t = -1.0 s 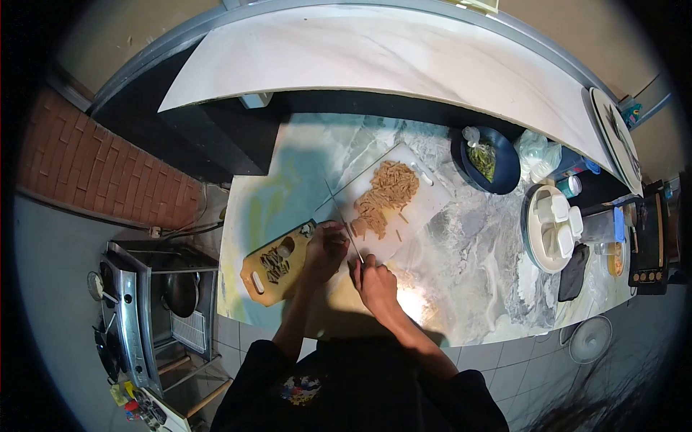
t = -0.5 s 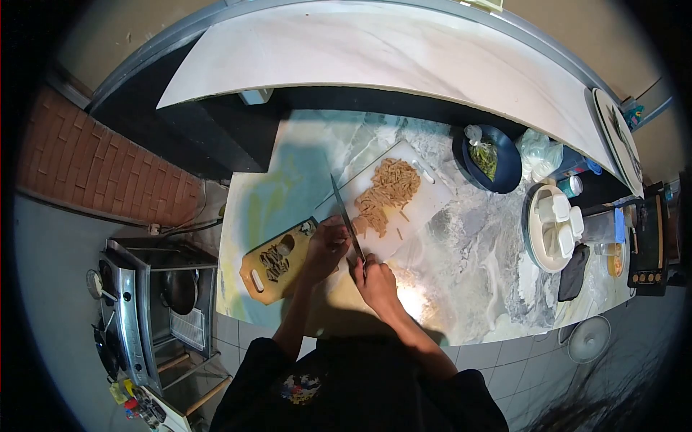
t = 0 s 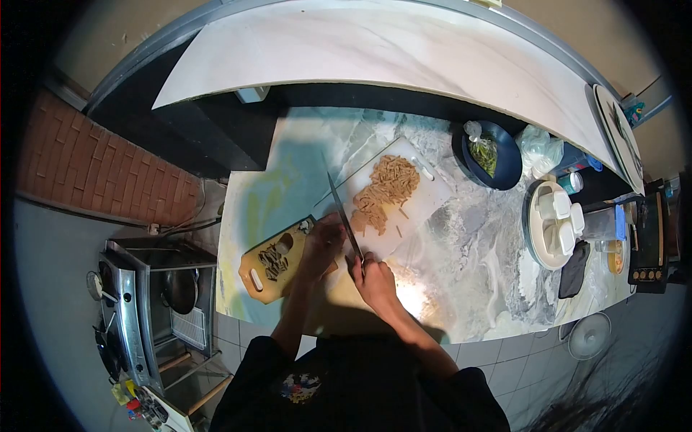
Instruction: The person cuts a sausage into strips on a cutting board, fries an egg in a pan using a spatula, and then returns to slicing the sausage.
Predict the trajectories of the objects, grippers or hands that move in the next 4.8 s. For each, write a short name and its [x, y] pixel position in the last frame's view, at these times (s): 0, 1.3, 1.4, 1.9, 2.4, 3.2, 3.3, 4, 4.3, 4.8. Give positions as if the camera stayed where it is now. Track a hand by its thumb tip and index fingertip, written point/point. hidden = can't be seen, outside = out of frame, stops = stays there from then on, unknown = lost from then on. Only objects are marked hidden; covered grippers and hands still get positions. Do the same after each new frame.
large kitchen knife: [347, 225] [342, 233] [332, 257] [297, 298] [297, 303] [368, 262] [370, 262] [354, 256] [381, 249] [381, 249]
small sausage piece: [339, 233] [334, 260] [333, 282] [356, 317] [351, 329] [371, 304] [371, 299] [366, 299] [378, 293] [379, 293]
left hand: [345, 235]/[338, 216] [329, 261]/[335, 232] [331, 284]/[339, 256] [354, 336]/[340, 299] [366, 333]/[352, 312] [363, 308]/[375, 287] [359, 301]/[372, 284] [367, 302]/[370, 288] [379, 295]/[389, 286] [376, 295]/[381, 288]
right hand: [358, 259]/[363, 261] [362, 296]/[373, 296] [362, 306]/[375, 306] [358, 342]/[381, 339] [359, 341]/[379, 340] [382, 322]/[391, 317] [382, 322]/[392, 317] [380, 321]/[387, 308] [386, 312]/[394, 311] [388, 313]/[395, 310]

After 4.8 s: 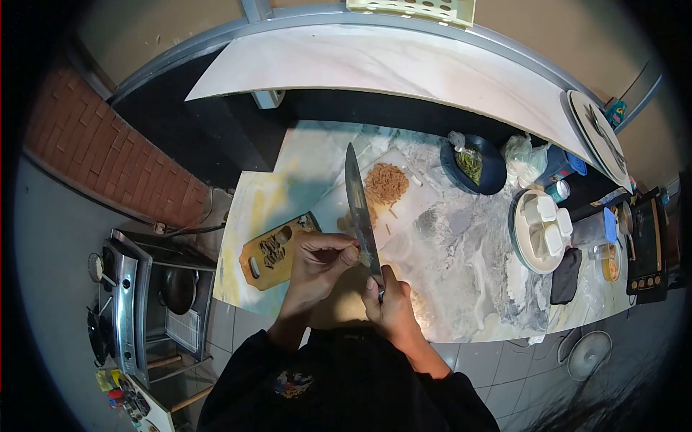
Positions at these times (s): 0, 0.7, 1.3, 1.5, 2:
large kitchen knife: [363, 221] [368, 225] [377, 220] [370, 224] [337, 230]
small sausage piece: [358, 249] [366, 255] [374, 249] [372, 252] [344, 246]
left hand: [355, 250]/[359, 245] [362, 255]/[363, 247] [373, 254]/[374, 236] [370, 255]/[371, 240] [342, 241]/[347, 238]
right hand: [368, 279]/[375, 280] [373, 281]/[379, 281] [376, 273]/[382, 276] [375, 275]/[382, 278] [353, 263]/[362, 264]

